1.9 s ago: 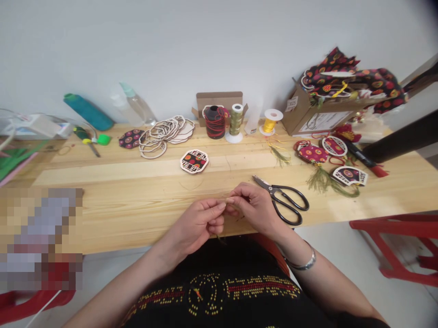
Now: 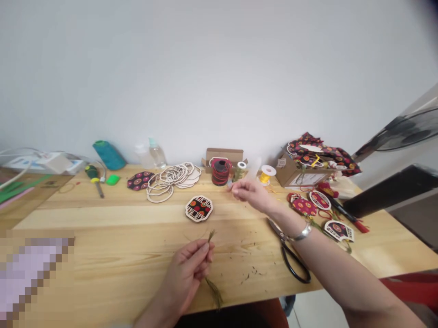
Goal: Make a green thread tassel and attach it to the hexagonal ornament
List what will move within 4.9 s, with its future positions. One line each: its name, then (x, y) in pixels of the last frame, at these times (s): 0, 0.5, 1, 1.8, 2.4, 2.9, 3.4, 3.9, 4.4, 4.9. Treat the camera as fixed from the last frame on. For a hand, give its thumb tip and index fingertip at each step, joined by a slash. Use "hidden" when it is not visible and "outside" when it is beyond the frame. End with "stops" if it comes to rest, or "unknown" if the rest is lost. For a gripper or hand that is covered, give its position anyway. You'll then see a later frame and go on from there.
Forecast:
green thread tassel bundle: (209, 269) (208, 270) (212, 254) (233, 251) (235, 252) (236, 256) (235, 255) (236, 260) (242, 248) (248, 240)
left hand: (211, 244)/(214, 246) (211, 244)/(214, 247) (215, 233)/(217, 235) (237, 240)/(239, 246) (237, 245)/(237, 258) (238, 250)/(239, 254) (238, 250)/(239, 257) (240, 254)/(241, 270) (243, 257)/(250, 256) (229, 251)/(236, 249)
right hand: (231, 191)/(233, 195) (317, 86)/(288, 95) (288, 221)/(285, 222) (240, 240)/(245, 238) (239, 238)/(247, 229) (239, 238)/(246, 229) (240, 245)/(234, 242) (240, 249)/(240, 252) (243, 244)/(248, 252) (264, 225)/(271, 237)

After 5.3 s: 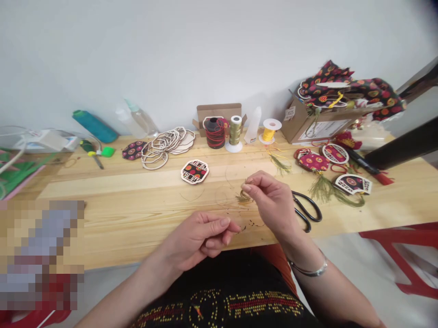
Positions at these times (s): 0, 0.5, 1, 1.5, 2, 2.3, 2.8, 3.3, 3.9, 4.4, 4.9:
green thread tassel bundle: (244, 194) (233, 211) (224, 229) (219, 231) (216, 232) (215, 233) (212, 225) (220, 226) (224, 217) (212, 225) (212, 222)
black scissors: (302, 206) (302, 206) (302, 206) (302, 206) (302, 206) (302, 206) (302, 206) (302, 206) (302, 206) (283, 194) (291, 201)
left hand: (233, 220)/(239, 232) (232, 219)/(230, 226) (226, 213)/(225, 216) (224, 212)/(225, 212) (221, 209)/(222, 210) (218, 207)/(217, 209) (222, 209)/(221, 219) (229, 221)/(230, 230) (228, 216)/(230, 223) (220, 211)/(223, 216) (220, 208)/(222, 210)
right hand: (243, 184)/(246, 191) (235, 224)/(228, 233) (230, 242)/(224, 252) (219, 265)/(219, 273) (217, 276)/(218, 284) (217, 272)/(217, 279) (237, 218)/(238, 218) (224, 217)/(225, 218) (225, 211)/(228, 217) (280, 196)/(277, 190) (301, 212)/(298, 200)

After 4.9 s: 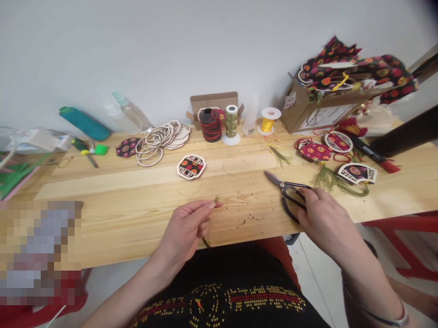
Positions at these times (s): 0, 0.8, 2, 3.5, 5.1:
green thread tassel bundle: (209, 219) (207, 220) (212, 220) (199, 226) (193, 226)
black scissors: (291, 193) (258, 237) (255, 230) (284, 196) (289, 195)
left hand: (217, 204)/(219, 205) (215, 205)/(219, 204) (221, 212)/(224, 211) (204, 197)/(206, 197) (197, 198)/(204, 201)
right hand: (302, 204)/(298, 192) (248, 244)/(249, 255) (244, 236)/(243, 244) (283, 204)/(289, 198) unknown

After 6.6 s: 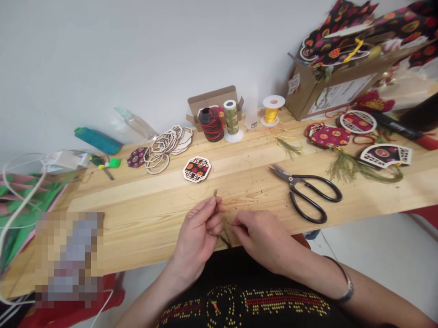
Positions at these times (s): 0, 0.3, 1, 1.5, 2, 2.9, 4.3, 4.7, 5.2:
green thread tassel bundle: (219, 223) (217, 224) (217, 223) (218, 221) (218, 222) (220, 222) (220, 223) (218, 212) (211, 195)
left hand: (217, 201)/(219, 201) (215, 201)/(218, 201) (217, 199)/(218, 200) (221, 201)/(223, 202) (222, 201)/(226, 205) (227, 207)/(231, 213) (226, 200)/(229, 200) (225, 199)/(228, 194) (207, 184)/(209, 182)
right hand: (237, 226)/(239, 236) (237, 228)/(239, 239) (239, 231)/(241, 239) (234, 208)/(230, 201) (226, 225)/(226, 230) (235, 192)/(231, 201) (219, 191)/(222, 195) (213, 191)/(219, 196) (208, 183)/(197, 190)

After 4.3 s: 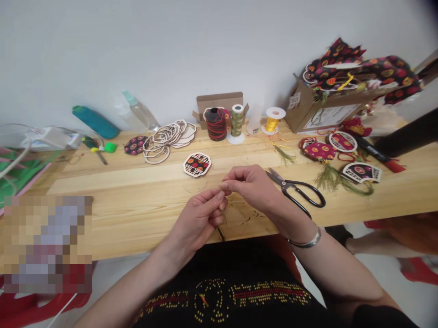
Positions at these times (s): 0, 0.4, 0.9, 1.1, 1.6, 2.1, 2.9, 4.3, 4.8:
green thread tassel bundle: (220, 214) (220, 202) (215, 187) (216, 183) (213, 183) (211, 177) (220, 186) (214, 200) (202, 186)
black scissors: (296, 190) (296, 190) (296, 190) (296, 190) (296, 190) (296, 190) (296, 190) (294, 193) (277, 198)
left hand: (228, 194)/(230, 194) (228, 192)/(230, 188) (212, 177)/(214, 175) (211, 177)/(212, 170) (202, 175)/(204, 172) (188, 172)/(188, 170) (184, 167)/(189, 161) (219, 184)/(221, 184) (211, 160)/(212, 164)
right hand: (221, 185)/(224, 189) (218, 184)/(223, 189) (214, 176)/(204, 180) (212, 179)/(208, 190) (219, 183)/(218, 193) (232, 177)/(234, 185) (226, 180)/(223, 188) (301, 203)/(296, 189) (272, 212)/(261, 198)

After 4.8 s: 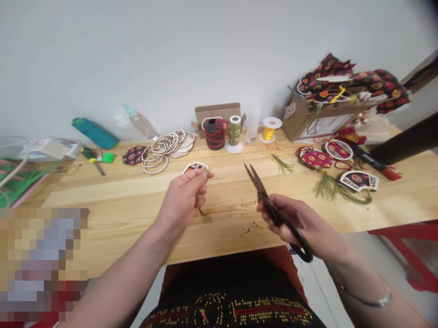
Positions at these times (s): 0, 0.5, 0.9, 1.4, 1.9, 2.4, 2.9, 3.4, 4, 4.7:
green thread tassel bundle: (201, 199) (208, 190) (210, 191) (211, 192) (211, 192) (216, 193) (217, 193) (217, 193) (211, 191) (218, 191)
black scissors: (276, 213) (249, 174) (244, 184) (249, 179) (250, 184) (248, 184) (247, 183) (247, 183) (248, 186) (249, 196)
left hand: (210, 172)/(211, 177) (212, 167)/(211, 171) (212, 171)/(214, 175) (214, 172)/(216, 175) (215, 172)/(217, 176) (222, 176)/(223, 180) (223, 176)/(224, 181) (223, 175)/(224, 180) (213, 171)/(214, 174) (223, 174)/(224, 181)
right hand: (272, 227)/(260, 210) (247, 174)/(246, 191) (238, 185)/(244, 201) (243, 178)/(247, 195) (243, 187)/(251, 200) (242, 185)/(248, 200) (242, 184)/(250, 200) (242, 185)/(248, 199) (246, 190)/(249, 204) (264, 198)/(251, 214)

